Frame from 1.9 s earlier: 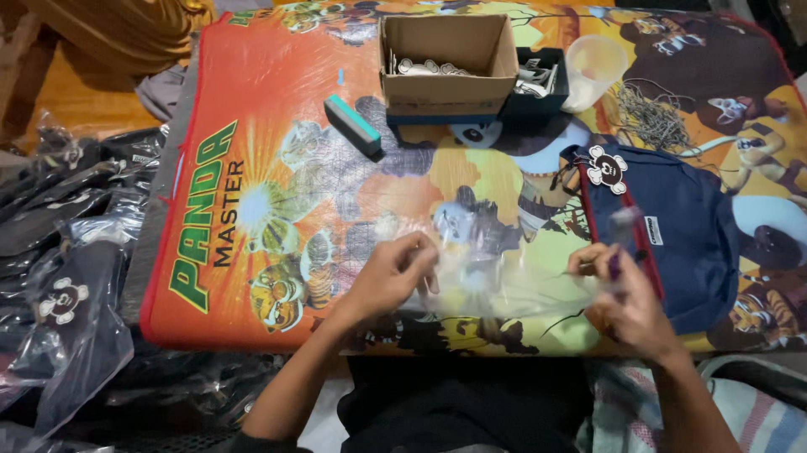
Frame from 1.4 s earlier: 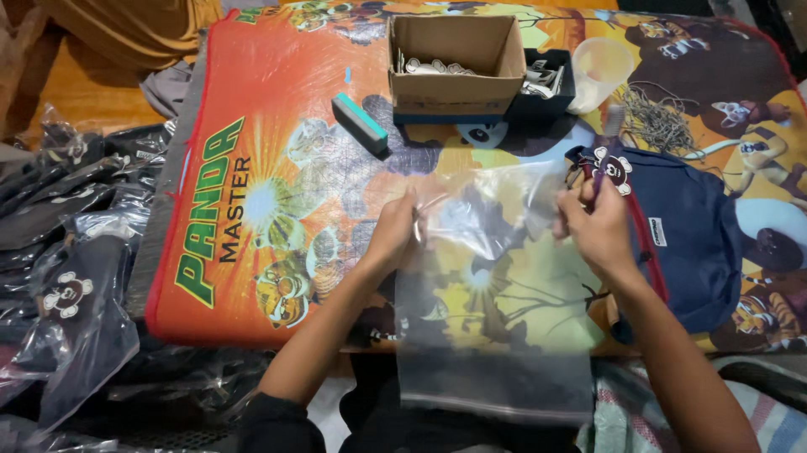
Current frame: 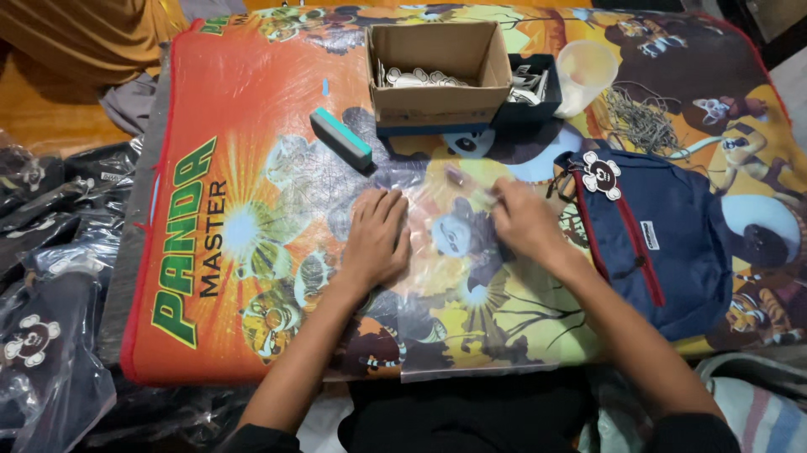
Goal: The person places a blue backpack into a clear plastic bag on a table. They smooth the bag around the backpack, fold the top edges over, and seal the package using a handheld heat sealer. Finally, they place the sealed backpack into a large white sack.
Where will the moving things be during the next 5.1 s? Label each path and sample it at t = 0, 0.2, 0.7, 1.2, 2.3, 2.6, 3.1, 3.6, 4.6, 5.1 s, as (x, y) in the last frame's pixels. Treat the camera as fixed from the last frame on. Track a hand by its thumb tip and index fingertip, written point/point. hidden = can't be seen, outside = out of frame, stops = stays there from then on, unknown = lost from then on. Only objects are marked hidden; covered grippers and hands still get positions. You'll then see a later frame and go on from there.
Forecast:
clear plastic bag: (477, 274) (474, 278) (474, 278) (479, 277) (485, 272) (484, 272) (485, 272) (481, 274) (473, 276) (464, 245)
purple toothbrush: (482, 194) (461, 198) (437, 183) (437, 208) (523, 204) (549, 195) (550, 226) (555, 269) (599, 334) (498, 264)
right hand: (497, 205)/(494, 196) (483, 213)/(478, 206) (444, 198)/(440, 189) (462, 223)/(452, 212) (519, 230)/(512, 220) (549, 225)/(548, 213) (558, 258)/(557, 246) (562, 301)/(558, 280) (610, 371)/(611, 355) (502, 288)/(513, 271)

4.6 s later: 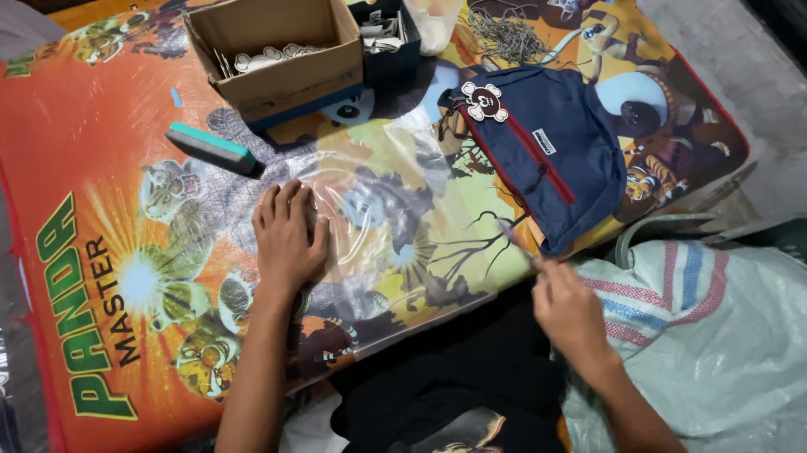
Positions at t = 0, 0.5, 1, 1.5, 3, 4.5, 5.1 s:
clear plastic bag: (397, 239) (378, 213) (379, 202) (379, 201) (380, 205) stops
purple toothbrush: (525, 250) (416, 220) (329, 163) (377, 263) (399, 132) (479, 263) (457, 218)
left hand: (326, 221)/(306, 191) (328, 231)/(311, 189) (299, 213)/(278, 173) (309, 210)/(308, 181) (315, 225)/(301, 182) (349, 228)/(320, 189) (347, 232)/(320, 188)
right hand: (543, 280)/(540, 266) (426, 241)/(433, 221) (346, 168)/(341, 157) (405, 267)/(386, 261) (414, 153)/(409, 139) (489, 296)/(483, 285) (474, 248)/(468, 233)

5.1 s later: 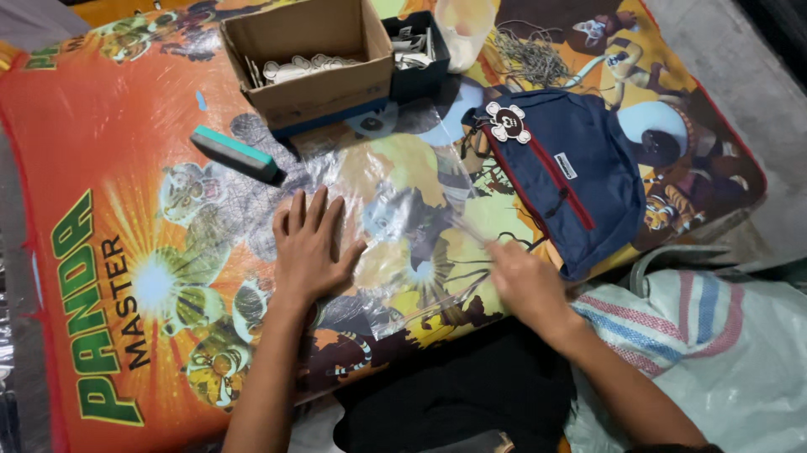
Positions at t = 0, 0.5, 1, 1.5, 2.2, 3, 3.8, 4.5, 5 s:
clear plastic bag: (403, 224) (402, 225) (400, 219) (400, 217) (397, 219) (400, 225) (414, 225) (422, 228) (425, 231)
purple toothbrush: (475, 237) (462, 213) (411, 216) (395, 267) (333, 178) hidden hidden hidden hidden
left hand: (368, 247)/(341, 201) (367, 248)/(341, 203) (346, 230)/(337, 203) (343, 230)/(339, 202) (353, 266)/(344, 211) (353, 270)/(346, 217) (423, 318)/(425, 293) (438, 305)/(423, 305) (445, 327)/(439, 303)
right hand: (492, 268)/(486, 252) (475, 234)/(464, 217) (432, 241)/(414, 219) (425, 287)/(413, 275) (356, 188)/(342, 174) (412, 124)/(401, 110) (456, 253)/(452, 216) (461, 296)/(461, 291) (459, 312)/(460, 295)

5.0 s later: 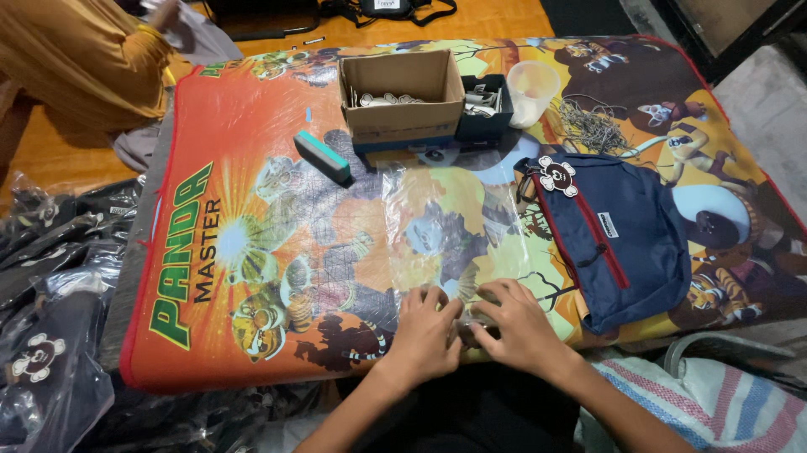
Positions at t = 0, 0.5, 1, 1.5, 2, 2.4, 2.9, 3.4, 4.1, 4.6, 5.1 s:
clear plastic bag: (456, 245) (454, 243) (456, 248) (457, 236) (461, 237) (463, 233) (457, 228) stops
navy backpack with red zipper and bear tag: (610, 234) (610, 234) (610, 234) (610, 234) (610, 234) (610, 234) (597, 245) (594, 310) (476, 281) (498, 318) (575, 359)
left hand: (456, 338)/(455, 314) (455, 326)/(450, 316) (449, 331)/(447, 320) (420, 325)/(419, 301) (416, 322)/(415, 295) (452, 332)/(429, 300) (570, 297)/(549, 287) (570, 228)/(563, 241) (465, 255)/(450, 234) (497, 302)/(486, 296) (454, 328)/(446, 319)
right hand: (472, 327)/(476, 313) (478, 316)/(483, 304) (494, 313)/(499, 304) (524, 294)/(523, 276) (529, 283)/(532, 271) (522, 322)/(535, 275) (668, 271)/(675, 285) (671, 355)/(669, 311) (526, 321)/(506, 258) (522, 314)/(520, 281) (588, 351)/(587, 316)

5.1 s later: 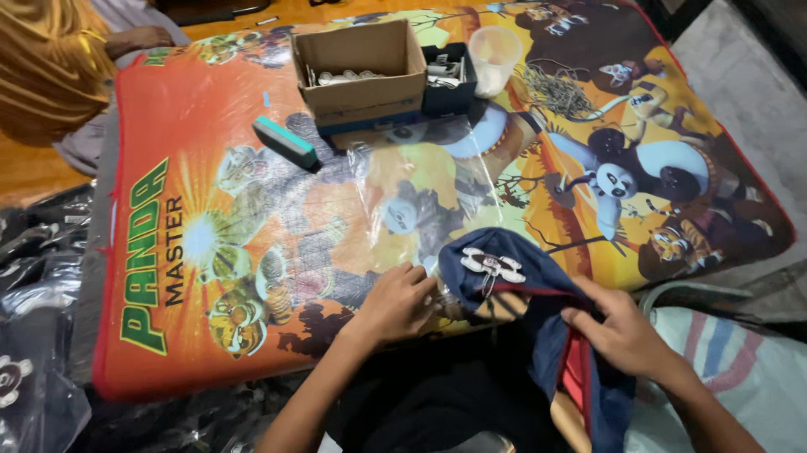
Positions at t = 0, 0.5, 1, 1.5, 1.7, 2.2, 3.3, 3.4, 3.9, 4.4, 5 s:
clear plastic bag: (429, 208) (426, 205) (429, 198) (408, 192) (415, 193) (432, 182) (446, 193) (445, 194) (450, 197) (449, 205) (448, 210)
navy backpack with red zipper and bear tag: (555, 321) (536, 329) (526, 325) (523, 323) (492, 307) (460, 254) (469, 257) (468, 255) (461, 224) (452, 221) (453, 217)
left hand: (436, 303)/(427, 295) (432, 297)/(423, 295) (429, 266)/(426, 275) (442, 261)/(434, 270) (468, 264)/(460, 262) (457, 265)/(445, 263) (466, 379)/(452, 285) (458, 362)/(452, 286) (426, 331)/(428, 270) (393, 316)/(410, 271) (403, 305)/(406, 303)
right hand: (566, 311)/(563, 279) (546, 322)/(535, 287) (543, 320)/(533, 305) (532, 303)/(527, 271) (507, 288)/(504, 263) (459, 254)/(484, 212) (519, 347)/(519, 241) (515, 329)/(516, 244) (515, 296)/(520, 229) (508, 284)/(518, 277) (431, 313)/(442, 273)

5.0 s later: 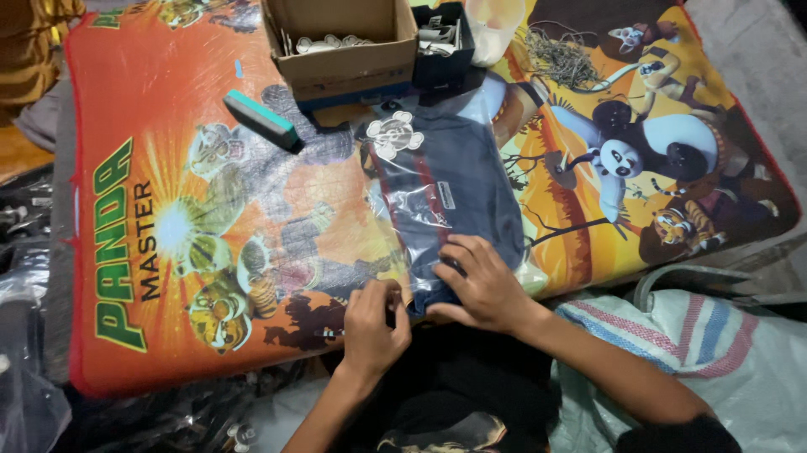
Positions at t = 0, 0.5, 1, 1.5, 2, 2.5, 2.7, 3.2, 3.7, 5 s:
navy backpack with red zipper and bear tag: (449, 206) (440, 199) stops
small black and white card: hidden hidden hidden hidden hidden hidden hidden (499, 189) (472, 321) (419, 197)
left hand: (396, 300)/(399, 298) (401, 311)/(384, 282) (428, 305)/(401, 269) (461, 246)/(453, 200) (441, 195)/(435, 147) (439, 187)/(433, 143) (438, 189)/(432, 146) (437, 193)/(433, 145) (434, 286)/(439, 268) (417, 291)/(394, 291)
right hand: (425, 309)/(438, 266) (447, 293)/(447, 257) (507, 286)/(532, 238) (461, 211)/(489, 162) (441, 197)/(464, 149) (435, 36)/(436, 22) (434, 27)/(429, 27) (517, 201)/(511, 190) (500, 393)/(479, 323) (502, 267)/(508, 237)

